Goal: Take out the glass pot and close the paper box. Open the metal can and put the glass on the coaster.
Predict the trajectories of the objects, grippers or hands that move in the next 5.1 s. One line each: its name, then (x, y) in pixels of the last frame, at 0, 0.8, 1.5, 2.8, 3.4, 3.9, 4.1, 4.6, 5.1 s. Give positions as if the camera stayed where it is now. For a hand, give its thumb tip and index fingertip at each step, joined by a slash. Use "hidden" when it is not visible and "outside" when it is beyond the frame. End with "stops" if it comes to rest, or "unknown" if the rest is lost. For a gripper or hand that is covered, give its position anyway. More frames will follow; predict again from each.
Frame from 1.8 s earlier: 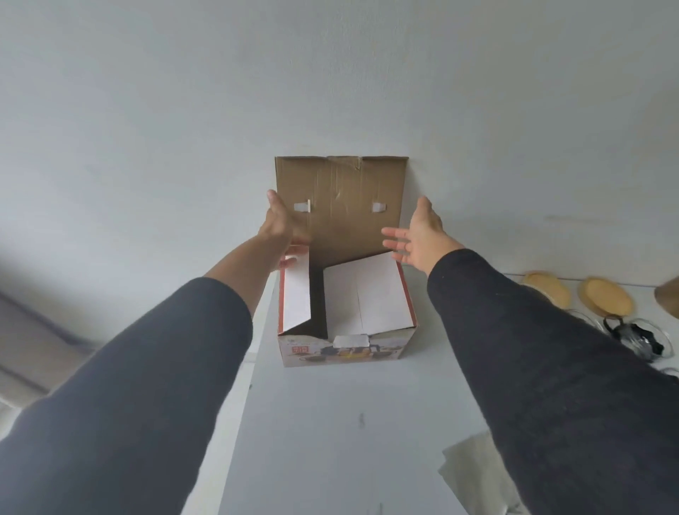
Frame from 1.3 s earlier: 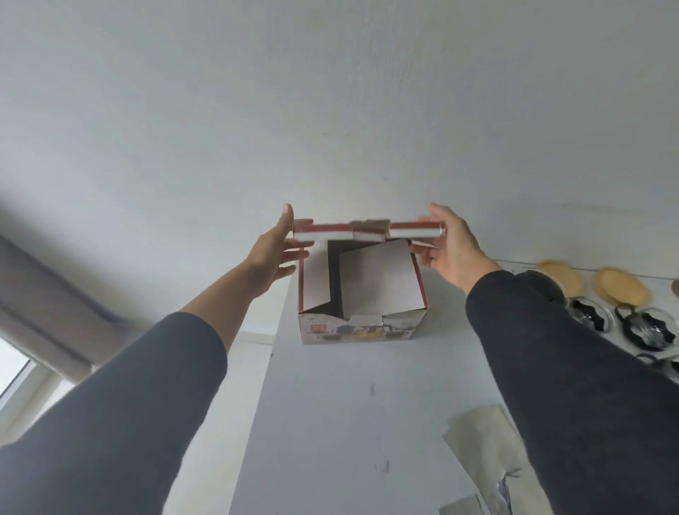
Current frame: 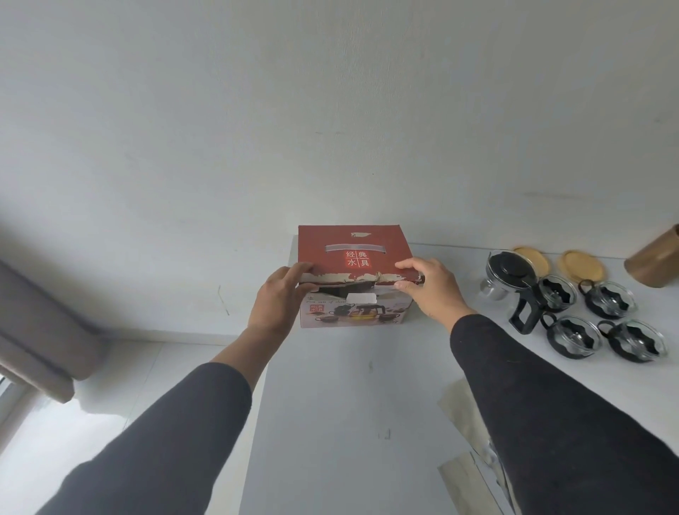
red cardboard box: (354, 276) (352, 278) (351, 273) (360, 246) stops
left hand: (311, 283)/(313, 266) (318, 282)/(315, 270) (321, 276)/(315, 261) (340, 242)/(330, 209) (583, 261)/(559, 221) outside outside outside/(656, 242) outside/(662, 244)
right hand: (396, 282)/(396, 263) (375, 313)/(380, 284) (364, 288)/(376, 258) (386, 250)/(399, 216) (657, 259)/(676, 225) outside outside outside outside

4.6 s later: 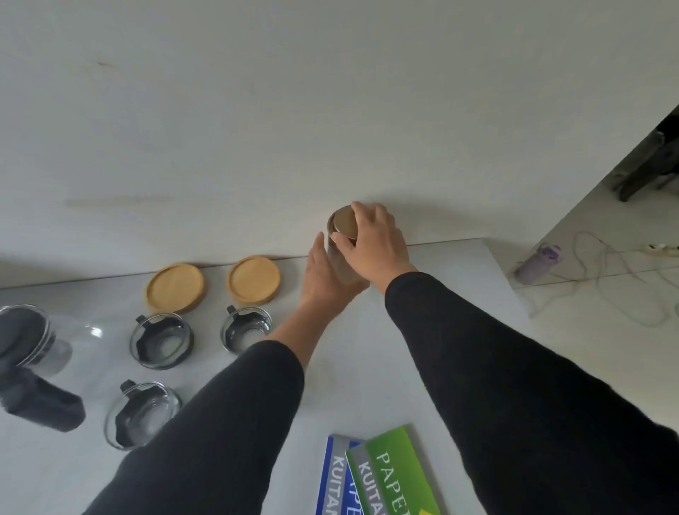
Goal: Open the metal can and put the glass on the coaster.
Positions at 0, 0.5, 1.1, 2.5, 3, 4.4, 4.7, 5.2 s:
round bronze can lid: (346, 222) (345, 223) (379, 268) (370, 300) stops
glass cup with black handle: (247, 329) (247, 329) (247, 329) (247, 329) (247, 329) (324, 384) stops
left hand: (371, 279)/(322, 233) (374, 258)/(337, 234) (335, 305)/(317, 268) (191, 465)/(151, 448) (194, 455)/(142, 461) (192, 458)/(142, 461) (181, 460)/(129, 476) (180, 456)/(126, 480)
right hand: (336, 229)/(355, 202) (331, 226)/(349, 199) (373, 272)/(394, 246) (286, 360)/(308, 300) (261, 358)/(260, 288) (318, 426)/(319, 338) (275, 354)/(279, 287) (232, 299)/(252, 259)

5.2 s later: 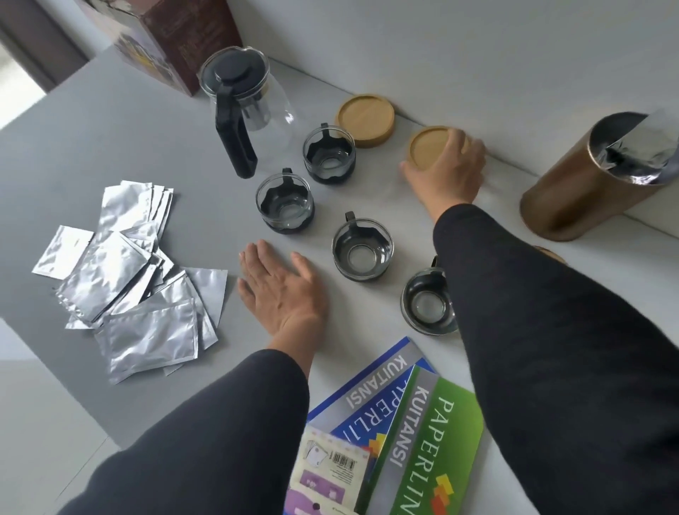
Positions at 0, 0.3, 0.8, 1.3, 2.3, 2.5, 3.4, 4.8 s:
glass cup with black handle: (430, 302) (430, 302) (430, 302) (436, 299) (448, 143) stops
glass cup with black handle: (363, 250) (363, 250) (363, 250) (363, 250) (363, 250) (363, 250) (363, 249) (390, 186)
round wooden coaster: (433, 149) (411, 161) (393, 205) (388, 211) stops
left hand: (289, 254)/(253, 241) (291, 255)/(255, 240) (292, 255)/(253, 241) (292, 257)/(256, 241) (296, 256)/(260, 240) (296, 255)/(261, 238) (295, 257)/(261, 238) (266, 255)/(242, 231)
right hand: (405, 162)/(451, 134) (390, 183)/(427, 133) (387, 231)/(395, 169) (398, 304)/(483, 241) (413, 161)/(487, 106) (414, 157)/(479, 108) (322, 276)/(389, 201) (344, 178)/(405, 106)

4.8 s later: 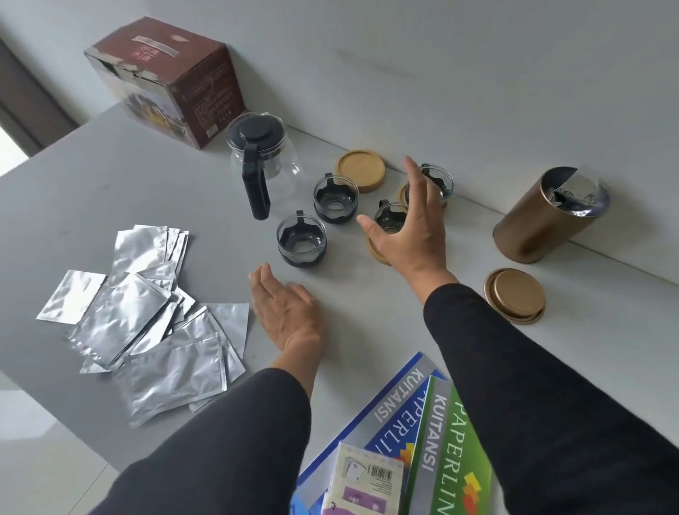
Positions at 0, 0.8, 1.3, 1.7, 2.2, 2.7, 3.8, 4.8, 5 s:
glass cup with black handle: (335, 198) (336, 194) (358, 217) (363, 293) (365, 301) (365, 301) (365, 301) (360, 272) (357, 196)
round wooden coaster: (360, 169) (360, 169) (360, 169) (360, 169) (360, 169) (356, 167) (325, 210) stops
left hand: (287, 286)/(261, 265) (243, 245)/(238, 218) (242, 243)/(237, 218) (246, 241)/(240, 219) (247, 242)/(242, 221) (255, 239)/(247, 224) stops
right hand: (361, 216)/(408, 161) (308, 196)/(353, 157) (313, 223)/(373, 170) (323, 299)/(378, 252) (331, 234)/(377, 203) (331, 177)/(363, 152) (321, 234)/(314, 181) (311, 279)/(384, 231) (311, 204)/(383, 154)

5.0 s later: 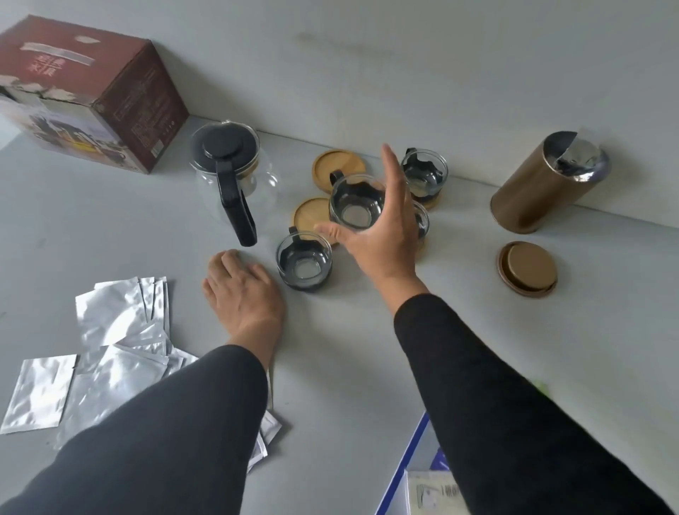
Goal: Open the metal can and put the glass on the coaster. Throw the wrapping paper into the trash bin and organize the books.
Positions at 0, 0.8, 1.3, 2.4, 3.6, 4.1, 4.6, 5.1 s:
glass cup with black handle: (359, 202) (339, 155) stops
glass cup with black handle: (304, 260) (304, 260) (305, 258) (323, 210) stops
bunch of silver foil wrappers: (115, 359) (115, 359) (115, 359) (115, 359) (115, 359) (136, 398) (131, 396) (139, 378)
left hand: (251, 266)/(236, 255) (251, 267)/(236, 252) (247, 266)/(236, 252) (246, 266)/(237, 252) (155, 268)/(146, 255) (82, 439)/(114, 317) (109, 434)/(116, 333) (116, 386)/(93, 363)
right hand: (316, 224)/(384, 153) (308, 163)/(358, 103) (268, 275)/(325, 223) (295, 225)/(339, 193) (206, 354)/(279, 285) (154, 484)/(232, 369) (113, 428)/(208, 349) (128, 397)/(204, 347)

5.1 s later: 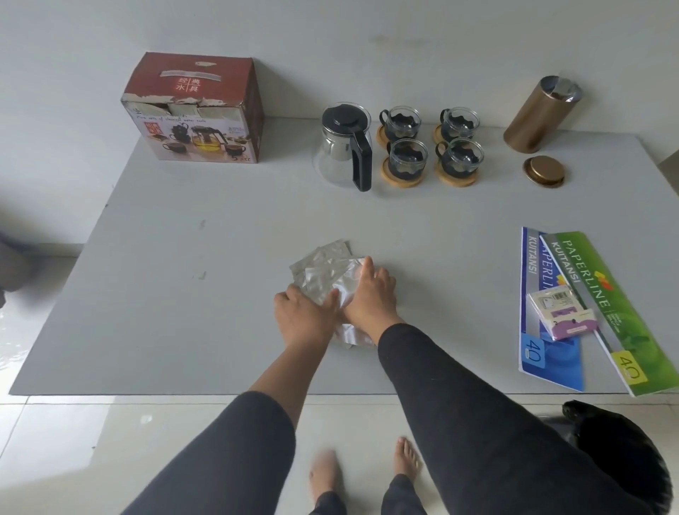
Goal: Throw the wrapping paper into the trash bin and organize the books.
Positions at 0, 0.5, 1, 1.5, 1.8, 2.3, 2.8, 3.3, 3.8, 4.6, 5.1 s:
bunch of silver foil wrappers: (334, 287) (337, 296) (329, 294) (360, 279) (551, 252) outside outside hidden hidden hidden hidden
left hand: (332, 287)/(294, 288) (336, 298)/(324, 297) (327, 292)/(313, 294) (363, 277)/(351, 268) (553, 248)/(514, 220) outside outside outside outside (548, 305)/(531, 312) (547, 296)/(532, 305)
right hand: (334, 298)/(372, 255) (334, 310)/(355, 287) (330, 298)/(343, 286) (362, 285)/(373, 263) (541, 259)/(557, 236) outside outside outside outside (605, 321)/(600, 328) (572, 299)/(572, 300)

